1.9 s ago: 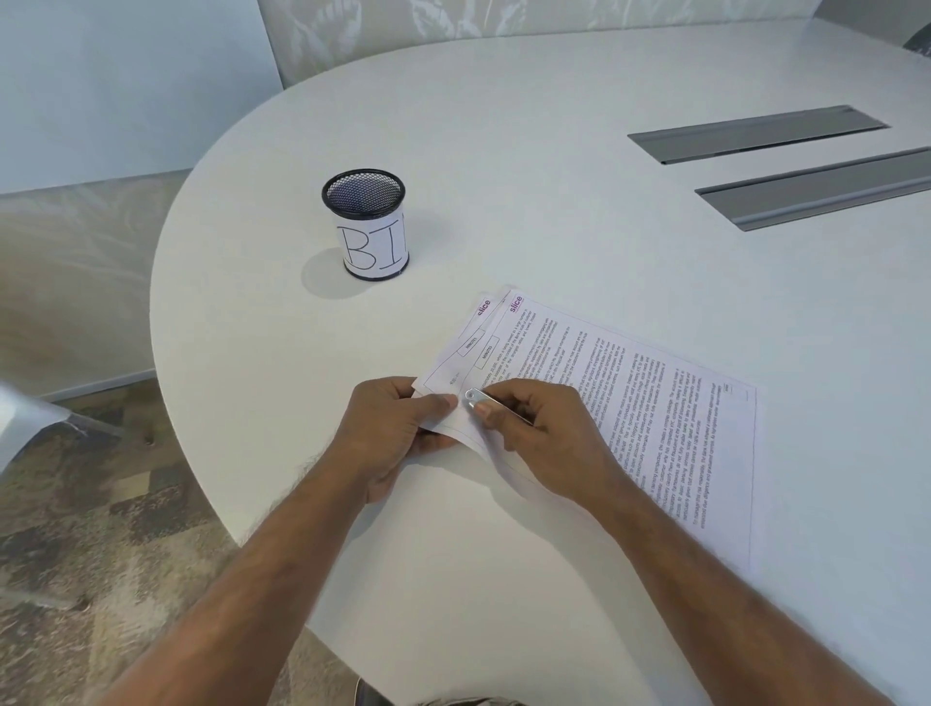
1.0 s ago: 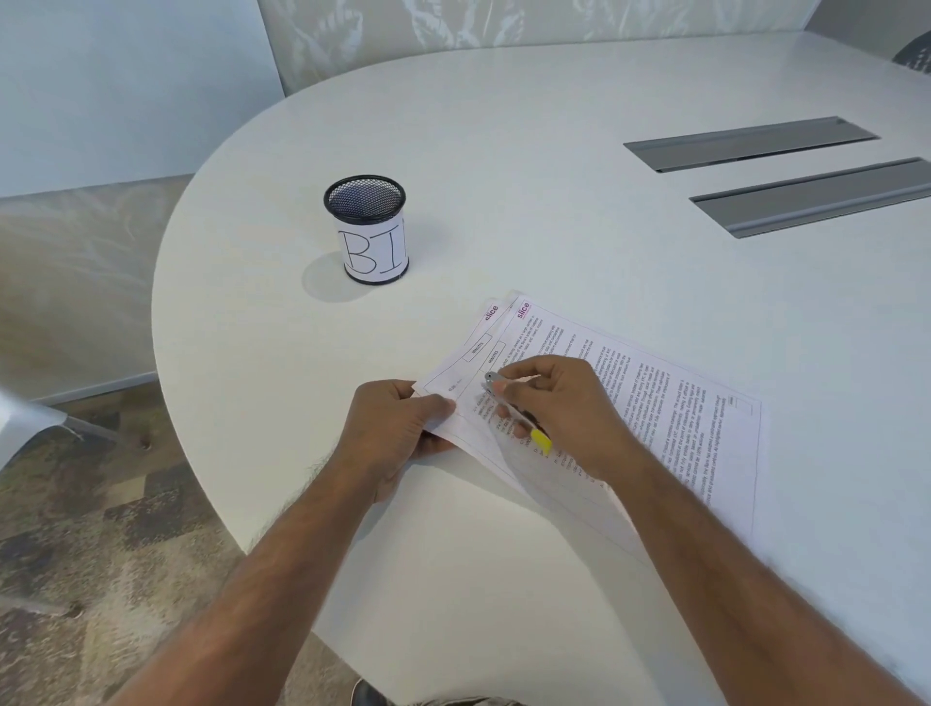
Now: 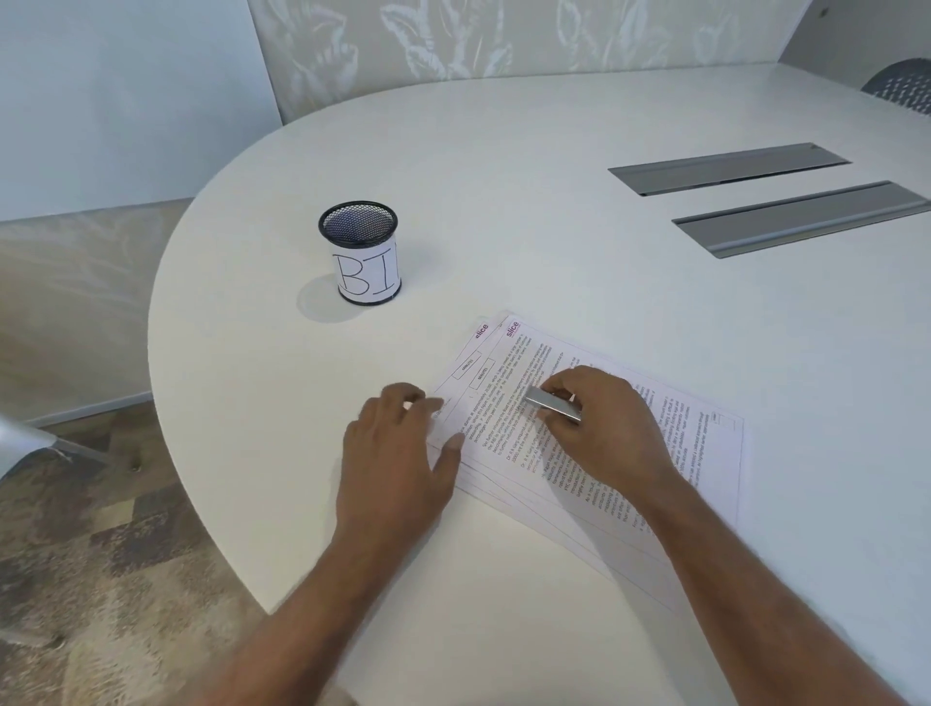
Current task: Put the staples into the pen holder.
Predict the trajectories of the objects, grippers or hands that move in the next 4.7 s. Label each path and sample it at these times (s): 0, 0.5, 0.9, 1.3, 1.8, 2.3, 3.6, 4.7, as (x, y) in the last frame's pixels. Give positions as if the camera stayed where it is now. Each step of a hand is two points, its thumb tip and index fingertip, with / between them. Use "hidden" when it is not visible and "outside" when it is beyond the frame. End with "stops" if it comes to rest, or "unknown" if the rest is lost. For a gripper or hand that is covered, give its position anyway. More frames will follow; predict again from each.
small silver stapler with yellow tips: (556, 405) (580, 411) (599, 416) stops
tiny loose metal staple: hidden hidden hidden hidden hidden (466, 387) (468, 373) (362, 206)
left hand: (450, 442)/(430, 413) (460, 446)/(435, 431) (456, 447)/(435, 426) (456, 447)/(433, 424) (456, 446)/(434, 422) (456, 445)/(434, 422) (454, 433)/(436, 410) (443, 360)/(438, 380)
right hand: (543, 408)/(539, 393) (505, 384)/(505, 372) (471, 381)/(471, 388) (490, 390)/(480, 398) (473, 389)/(474, 395) (478, 387)/(466, 389) (476, 379)/(473, 376) (379, 198)/(362, 202)

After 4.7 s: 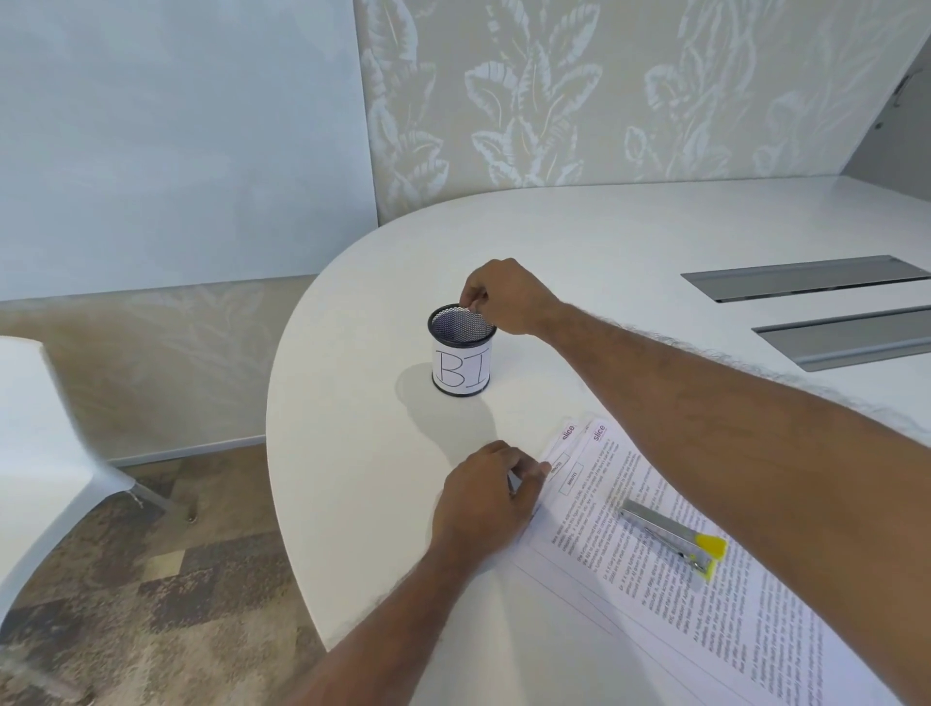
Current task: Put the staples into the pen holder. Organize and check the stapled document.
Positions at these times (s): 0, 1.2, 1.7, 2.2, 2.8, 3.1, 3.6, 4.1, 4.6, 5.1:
stack of printed paper sheets: (672, 582) (672, 582) (672, 582) (672, 582) (666, 570) (689, 537) (741, 494) (707, 484) (845, 550) (854, 476)
small silver stapler with yellow tips: (672, 536) (687, 513) (680, 435) (713, 450) stops
left hand: (539, 463)/(529, 481) (527, 476)/(530, 488) (524, 478)/(530, 492) (527, 463)/(518, 456) (560, 471)/(552, 472) (536, 451)/(556, 444) (540, 441)/(540, 393) (529, 474)/(532, 435) (634, 372)/(657, 384) (636, 359)/(653, 327)
right hand: (484, 305)/(468, 307) (670, 516)/(668, 497) (674, 439)/(674, 420) (730, 572)/(763, 527) (691, 579)/(729, 531) (820, 544)/(862, 534) (838, 534)/(852, 497) (782, 553)/(791, 520) (861, 448)/(885, 387) (833, 477)/(824, 453)

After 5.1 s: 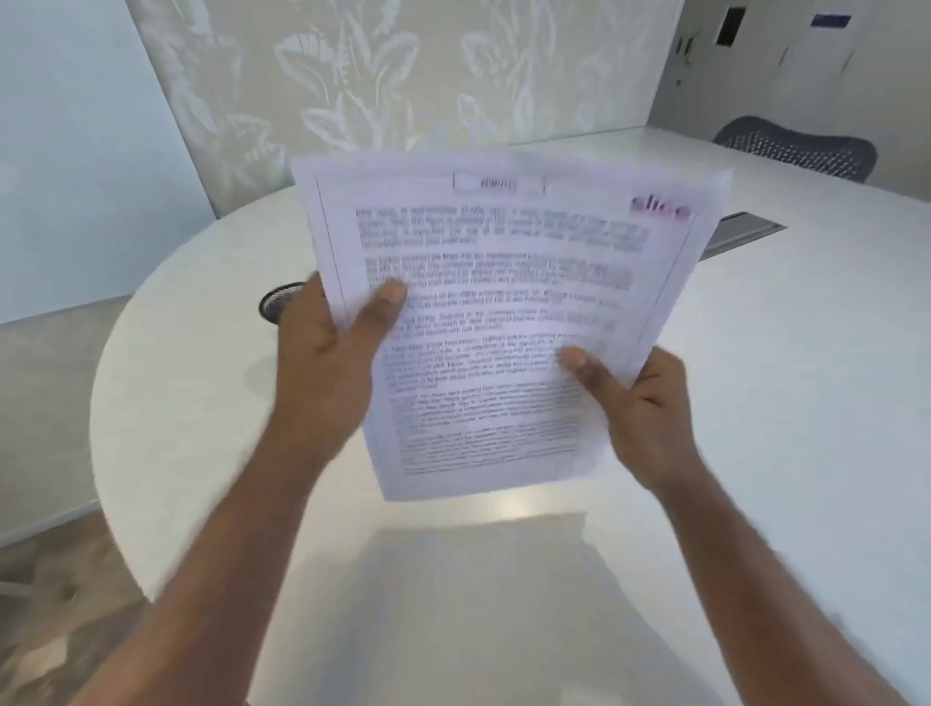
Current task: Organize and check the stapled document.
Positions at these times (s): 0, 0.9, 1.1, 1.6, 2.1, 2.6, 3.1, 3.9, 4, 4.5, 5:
stack of printed paper sheets: (498, 328) (481, 501) (483, 512) (486, 521) (490, 511) (481, 514) (479, 517) (481, 522) (481, 523) (483, 521) (479, 515)
small silver stapler with yellow tips: (509, 360) (509, 360) (509, 360) (502, 359) (506, 315) (450, 338) (422, 367) (415, 364) (415, 366) (497, 339) (526, 367)
left hand: (395, 287)/(401, 256) (390, 422)/(406, 429) (387, 421)/(392, 448) (399, 428)/(395, 460) (398, 425)/(401, 454) (399, 424)/(402, 452) (402, 425)/(400, 456) (401, 428)/(406, 456) (403, 429)/(407, 458) (402, 425)/(409, 455) (393, 422)/(395, 453)
right hand: (570, 352)/(562, 335) (560, 443)/(553, 454) (554, 445)/(554, 454) (497, 364)/(511, 342) (502, 305)/(494, 318) (452, 345)/(439, 334) (421, 389)/(412, 369) (409, 382)/(408, 370) (407, 385)/(408, 372) (496, 349)/(519, 367) (585, 324)/(567, 348)

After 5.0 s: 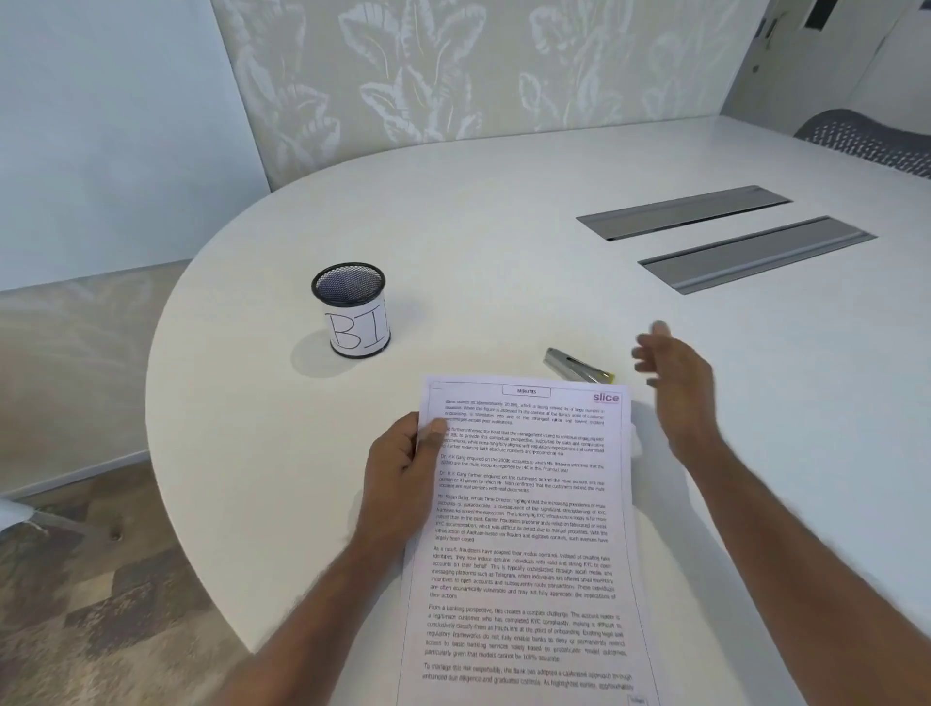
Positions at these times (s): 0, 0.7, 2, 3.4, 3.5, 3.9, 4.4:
stack of printed paper sheets: (527, 527) (578, 475) (634, 452) (487, 439) (482, 450) (470, 474) (470, 474)
left hand: (441, 418)/(440, 449) (463, 395)/(488, 395) (464, 408)/(409, 371) (401, 370)/(419, 357) (396, 389)/(397, 364) (408, 421)/(396, 397) (412, 415)/(403, 382)
right hand: (653, 332)/(629, 355) (665, 448)/(638, 417) (693, 393)/(639, 368) (583, 458)/(583, 428) (572, 468)/(575, 436) (551, 495)/(553, 465) (552, 497)/(550, 476)

